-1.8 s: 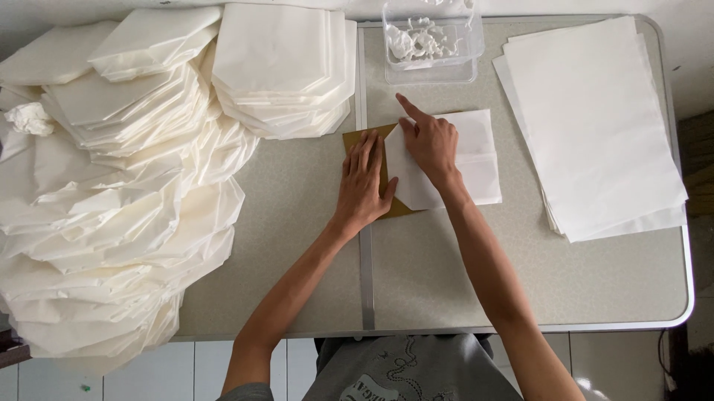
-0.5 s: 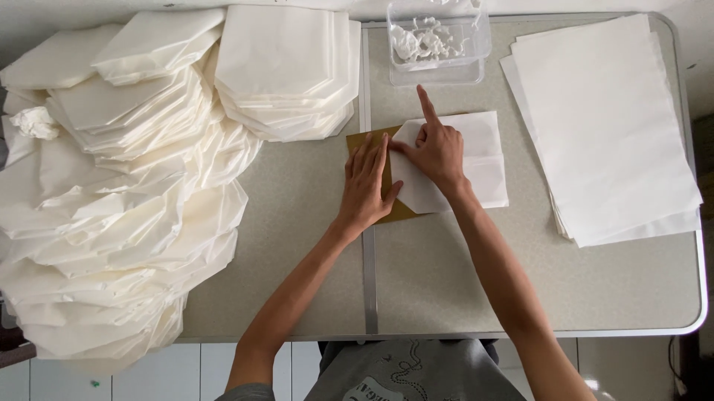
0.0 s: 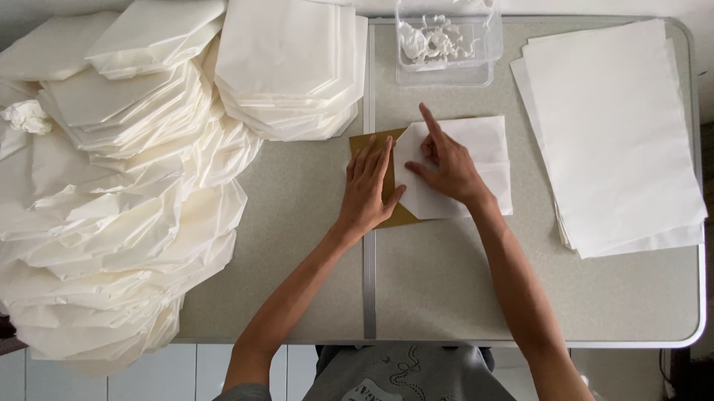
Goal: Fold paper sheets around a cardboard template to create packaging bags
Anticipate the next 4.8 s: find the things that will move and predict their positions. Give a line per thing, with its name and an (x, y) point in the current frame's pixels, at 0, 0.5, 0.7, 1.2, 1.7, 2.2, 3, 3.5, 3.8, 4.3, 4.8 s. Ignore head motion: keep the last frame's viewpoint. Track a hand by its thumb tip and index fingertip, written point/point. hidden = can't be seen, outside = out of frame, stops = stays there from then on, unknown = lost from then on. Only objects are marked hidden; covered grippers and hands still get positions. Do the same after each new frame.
folded white paper bag: (457, 168) (457, 169) (458, 167) (459, 167) (464, 161) (452, 180) (299, 45) (276, 56) (288, 51) (280, 48) (289, 53)
left hand: (404, 187)/(390, 140) (410, 200)/(395, 140) (411, 201)/(395, 140) (425, 220)/(420, 161) (421, 212)/(424, 207) (402, 210)/(409, 206) (378, 173)/(384, 177) (394, 172)/(399, 168) (398, 176)/(395, 172) (396, 173)/(394, 174) (413, 215)/(408, 192)
right hand: (406, 166)/(422, 104) (395, 164)/(417, 101) (392, 186)/(408, 112) (410, 215)/(413, 137) (425, 231)/(439, 182) (429, 219)/(423, 223) (360, 112)/(431, 74) (239, 144)/(235, 134) (374, 99)/(325, 36) (327, 79)/(301, 53) (279, 137)/(258, 83)

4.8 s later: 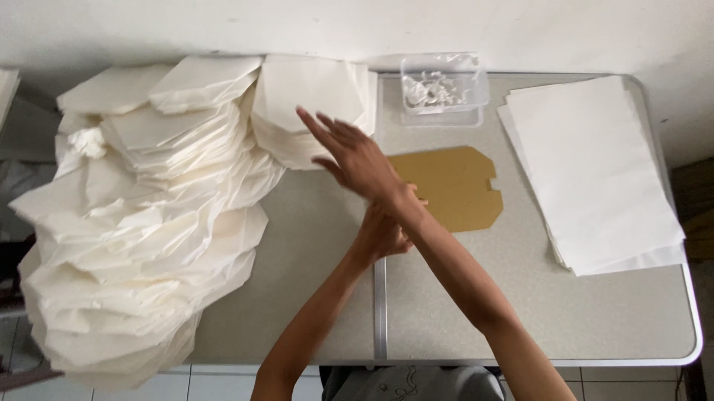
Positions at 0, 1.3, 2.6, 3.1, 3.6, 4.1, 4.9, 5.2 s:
brown cardboard template: (437, 190) (439, 193) (458, 180) (462, 169) (469, 216) (441, 197) (437, 196) (472, 197)
white paper sheet: (591, 173) (600, 183) (465, 234) (472, 228) (469, 221) stops
left hand: (421, 234)/(416, 212) (382, 194)/(412, 193) (388, 176)/(416, 179) (395, 166)/(420, 168) (411, 205)/(438, 188) (388, 213)/(395, 192) (395, 199)/(393, 178) (394, 200)/(395, 178)
right hand: (308, 158)/(298, 111) (519, 183)/(537, 157) (406, 262)/(380, 242) (470, 224)/(449, 215) (500, 205)/(510, 155) (478, 201)/(520, 157) (467, 192)/(497, 159) (507, 192)/(542, 145)

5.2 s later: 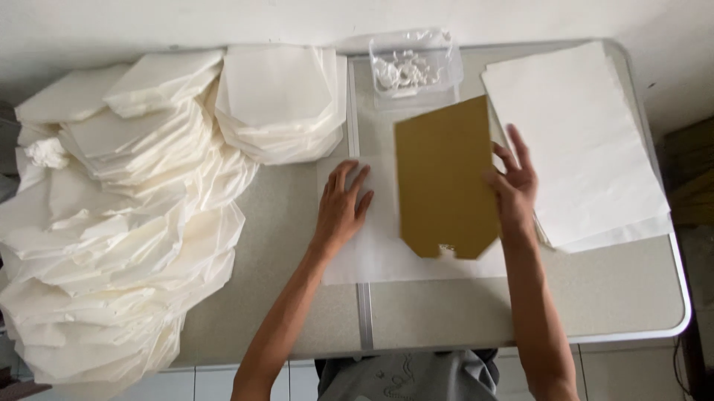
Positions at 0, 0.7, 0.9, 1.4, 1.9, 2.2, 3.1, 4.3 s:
brown cardboard template: (446, 180) (407, 179) stops
white paper sheet: (417, 218) (417, 218) (417, 218) (417, 218) (417, 218) (417, 218) (424, 220) (404, 230)
left hand: (369, 188)/(368, 165) (364, 186)/(363, 163) (364, 186)/(363, 163) (363, 187)/(364, 163) (363, 185)/(364, 163) (363, 186)/(364, 164) (368, 201)/(364, 166) (377, 209)/(365, 167)
right hand: (480, 173)/(513, 121) (436, 173)/(452, 140) (443, 177)/(463, 142) (441, 183)/(472, 141) (442, 183)/(469, 142) (442, 185)/(466, 145) (476, 184)/(493, 137) (420, 187)/(413, 162)

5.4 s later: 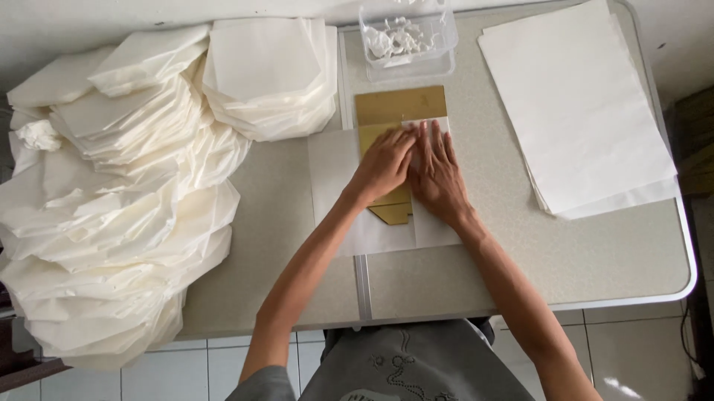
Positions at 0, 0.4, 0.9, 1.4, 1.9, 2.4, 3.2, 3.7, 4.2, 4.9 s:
left hand: (410, 152)/(415, 144) (420, 133)/(432, 121) (417, 136)/(434, 132) (416, 133)/(427, 125) (414, 173)/(409, 141) (414, 178)/(405, 142) (400, 170)/(402, 141) (368, 172)/(357, 139) (375, 186)/(358, 139) (415, 173)/(407, 139)
right hand: (405, 167)/(418, 127) (419, 159)/(444, 116) (425, 210)/(419, 176) (447, 261)/(440, 229) (445, 185)/(437, 161) (407, 165)/(414, 123) (398, 188)/(401, 144) (400, 186)/(408, 138) (406, 178)/(407, 138) (401, 189)/(415, 136)

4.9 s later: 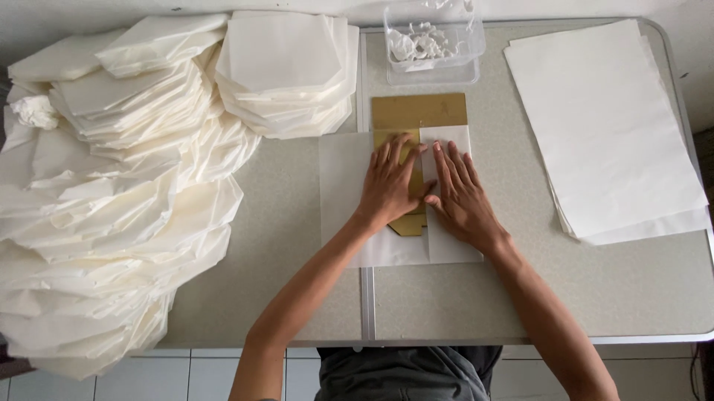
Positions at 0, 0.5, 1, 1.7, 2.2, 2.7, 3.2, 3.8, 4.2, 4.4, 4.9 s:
left hand: (431, 185)/(424, 147) (431, 178)/(420, 143) (430, 178)/(419, 143) (432, 182)/(419, 150) (433, 182)/(421, 149) (434, 183)/(420, 149) (434, 184)/(412, 137) stops
right hand: (417, 200)/(435, 144) (402, 87)/(413, 50) (397, 61)/(400, 31) (436, 142)/(424, 129) (435, 143)/(424, 121) (434, 145)/(426, 110) (435, 147)/(419, 122) (435, 147)/(419, 130) (434, 147)/(419, 134) (441, 144)/(424, 129) (441, 146)/(424, 154)

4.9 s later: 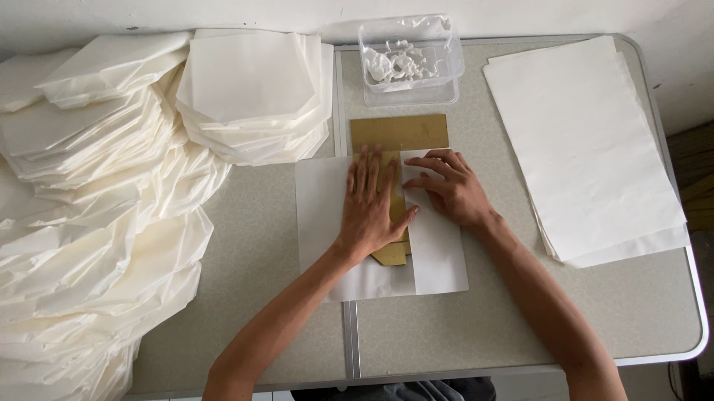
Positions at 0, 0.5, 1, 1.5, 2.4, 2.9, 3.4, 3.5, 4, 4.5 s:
left hand: (418, 211)/(395, 162) (416, 211)/(394, 161) (417, 211)/(395, 161) (418, 210)/(394, 162) (421, 214)/(394, 162) (422, 214)/(394, 162) (421, 214)/(394, 161) (421, 216)/(394, 161) (427, 223)/(396, 158) (423, 232)/(415, 171)
right hand: (424, 173)/(407, 182) (427, 175)/(407, 171) (424, 181)/(405, 180) (426, 171)/(409, 185) (441, 189)/(411, 181) (430, 178)/(405, 151) (435, 191)/(403, 176) (436, 197)/(404, 181) (443, 197)/(414, 196) (436, 205)/(412, 214)

